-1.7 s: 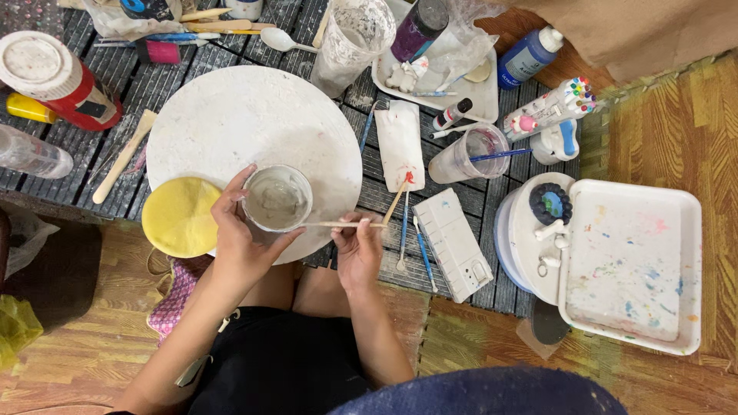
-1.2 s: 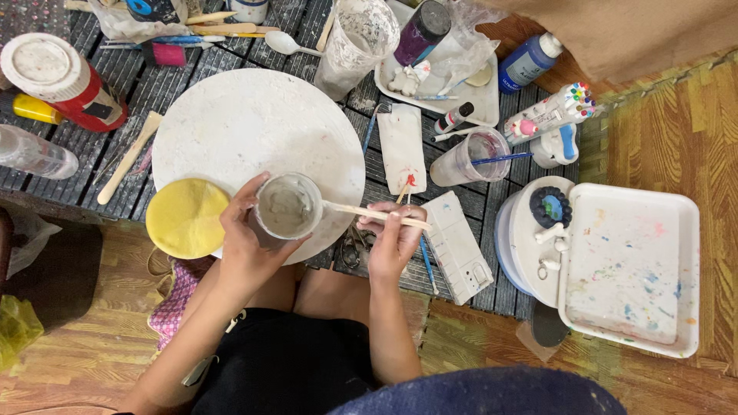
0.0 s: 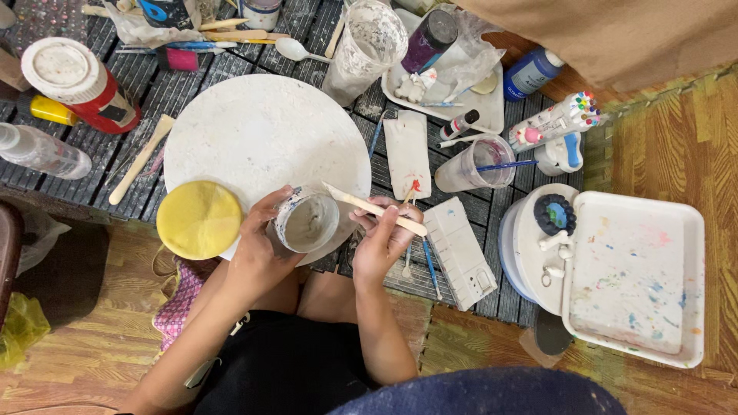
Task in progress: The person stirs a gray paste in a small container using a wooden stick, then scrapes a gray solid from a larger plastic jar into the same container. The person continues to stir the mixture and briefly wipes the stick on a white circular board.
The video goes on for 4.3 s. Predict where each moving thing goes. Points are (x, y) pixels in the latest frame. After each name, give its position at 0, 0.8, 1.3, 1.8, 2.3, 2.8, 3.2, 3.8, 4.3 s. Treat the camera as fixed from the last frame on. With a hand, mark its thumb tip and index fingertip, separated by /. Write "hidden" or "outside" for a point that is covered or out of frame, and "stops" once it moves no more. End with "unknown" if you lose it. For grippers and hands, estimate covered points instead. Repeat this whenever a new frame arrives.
wooden sculpting stick: (375, 209) (382, 220) (328, 233) (351, 227) (349, 248) (348, 257) (368, 241) (359, 253) (356, 217)
left hand: (313, 242)/(274, 211) (316, 239)/(272, 213) (315, 241)/(265, 208) (316, 242)/(271, 210) (319, 240)/(269, 202) (315, 242)/(290, 189) (315, 244)/(289, 195) (315, 239)/(273, 188) (316, 243)/(286, 193)
right hand: (393, 209)/(395, 205) (402, 221)/(404, 214) (347, 230)/(347, 224) (365, 222)/(369, 219) (357, 242)/(366, 238) (347, 256)/(354, 254) (376, 244)/(386, 241) (363, 248)/(372, 249) (377, 216)/(378, 207)

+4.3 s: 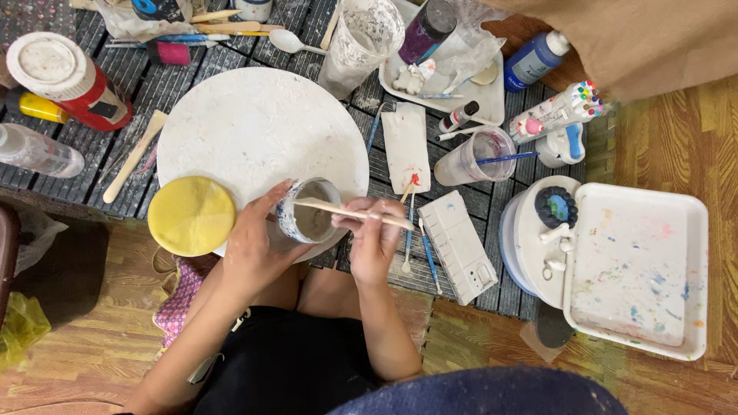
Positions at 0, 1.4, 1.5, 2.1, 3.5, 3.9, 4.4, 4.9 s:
small blue-and-white cup of gray paste: (308, 212) (312, 221) (313, 223) (312, 223) (309, 215) (308, 216) (314, 221) (317, 226)
wooden sculpting stick: (354, 213) (383, 223) (371, 226) (367, 257) (388, 241) (399, 232) (387, 234) (395, 230)
left hand: (314, 240)/(283, 189) (321, 251)/(289, 212) (322, 252)/(297, 213) (318, 249)/(289, 212) (326, 245)/(282, 204) (324, 245)/(280, 205) (321, 251)/(294, 210) (318, 253)/(303, 218)
right hand: (375, 212)/(376, 203) (390, 216)/(392, 210) (374, 218)/(375, 211) (385, 244)/(383, 239) (399, 244)/(404, 242) (418, 232)/(420, 232) (387, 228)/(389, 223) (403, 228)/(407, 223)

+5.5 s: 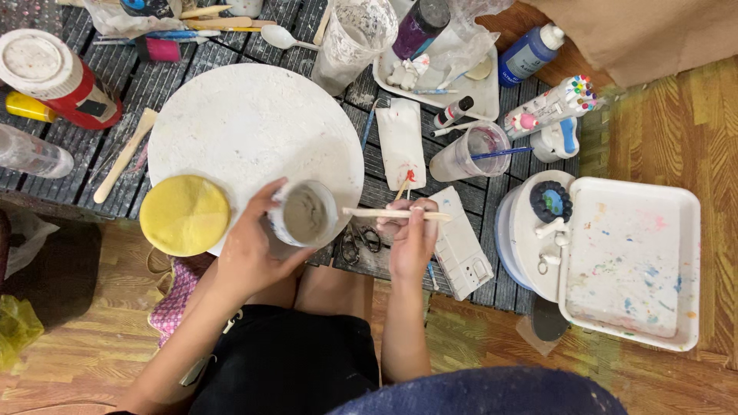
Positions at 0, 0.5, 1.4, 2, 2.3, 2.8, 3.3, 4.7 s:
small blue-and-white cup of gray paste: (302, 213) (293, 208) (285, 209) (291, 210) (291, 207) (308, 226) (302, 218) (305, 209)
wooden sculpting stick: (395, 213) (362, 220) (361, 250) (348, 238) (362, 251) (355, 223) (374, 259) (369, 257)
left hand: (313, 248)/(277, 198) (312, 241)/(262, 179) (309, 240)/(258, 177) (313, 239)/(267, 184) (312, 236)/(266, 179) (326, 252)/(290, 200) (320, 247)/(280, 192) (324, 239)/(290, 175)
right hand: (418, 208)/(411, 210) (386, 212)/(378, 211) (365, 252)/(376, 251) (354, 242)/(367, 244) (372, 253)/(381, 255) (360, 224)/(368, 227) (392, 256)/(393, 257) (377, 262)/(384, 264)

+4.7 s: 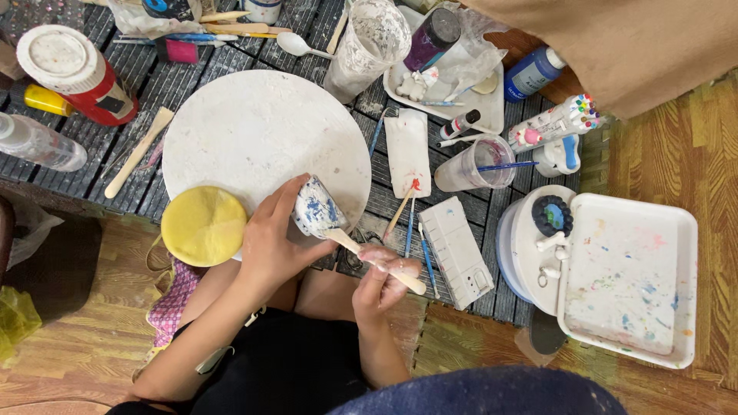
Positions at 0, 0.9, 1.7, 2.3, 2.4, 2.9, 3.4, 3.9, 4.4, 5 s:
small blue-and-white cup of gray paste: (316, 210) (318, 219) (302, 208) (308, 215) (303, 213) (311, 218) (305, 218) (303, 216) (293, 200) (301, 182)
wooden sculpting stick: (375, 259) (384, 255) (368, 252) (371, 237) (383, 246) (368, 236) (374, 243) (361, 252) (372, 215) (372, 200)
left hand: (333, 240)/(303, 176) (336, 251)/(309, 188) (321, 242)/(295, 187) (322, 238)/(291, 191) (322, 239)/(286, 188) (324, 237)/(301, 197) (332, 254)/(294, 193) (329, 246)/(289, 190) (325, 227)/(275, 166) (327, 209)/(290, 148)
right hand: (383, 265)/(389, 267) (393, 255)/(402, 255) (377, 254)/(386, 253) (381, 235)/(384, 236) (391, 244)/(398, 247) (375, 234)/(383, 237) (378, 240)/(387, 243) (368, 252)/(375, 256) (381, 211)/(385, 214) (382, 197)/(387, 199)

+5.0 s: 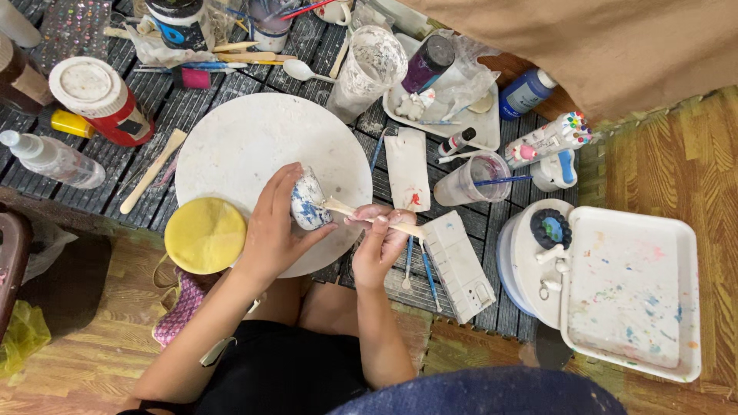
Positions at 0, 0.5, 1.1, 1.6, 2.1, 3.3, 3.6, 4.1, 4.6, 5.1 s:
small blue-and-white cup of gray paste: (308, 201) (315, 213) (308, 214) (313, 222) (313, 227) (318, 230) (319, 229) (319, 233) (325, 240) (321, 243)
wooden sculpting stick: (374, 218) (372, 202) (375, 238) (377, 228) (381, 216) (373, 266) (368, 243) (391, 225) (371, 204) (386, 214)
left hand: (331, 227)/(298, 169) (331, 239)/(310, 188) (332, 247)/(291, 170) (335, 254)/(308, 189) (334, 259)/(308, 192) (335, 259)/(311, 196) (337, 258)/(309, 196) (340, 269)/(306, 187) (339, 271)/(327, 201) (335, 278)/(325, 211)
right hand: (383, 215)/(388, 217) (383, 197)/(384, 198) (386, 236)/(388, 235) (386, 224)/(387, 226) (392, 206)/(388, 210) (372, 265)/(380, 268) (375, 240)/(381, 243) (406, 214)/(403, 219) (369, 195)/(368, 203) (412, 207)/(407, 210)

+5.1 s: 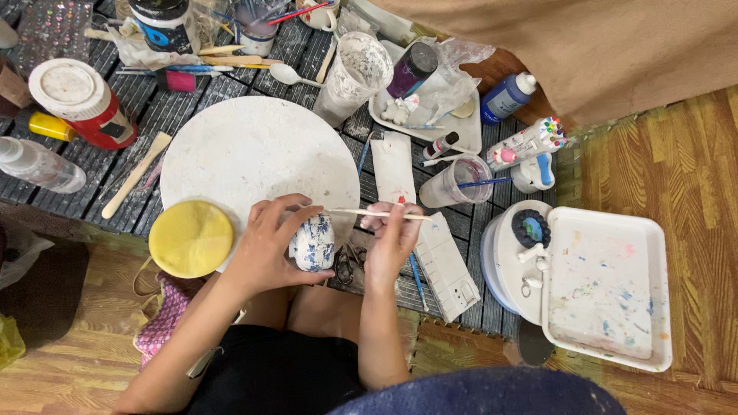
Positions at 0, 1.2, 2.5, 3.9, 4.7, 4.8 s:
small blue-and-white cup of gray paste: (312, 242) (303, 234) (318, 243) (184, 294) (217, 283) (218, 282)
wooden sculpting stick: (376, 213) (371, 254) (372, 233) (356, 240) (296, 255) (282, 272)
round yellow sponge: (191, 239) (191, 239) (191, 239) (209, 108) (193, 110) (193, 110)
left hand: (327, 277)/(316, 210) (328, 267)/(299, 206) (331, 272)/(312, 221) (218, 318)/(144, 268) (241, 307)/(178, 240) (243, 306)/(177, 240)
right hand: (401, 205)/(396, 209) (375, 250)/(383, 251) (383, 229)/(380, 231) (356, 237)/(353, 230) (294, 248)/(286, 249) (283, 269)/(276, 275)

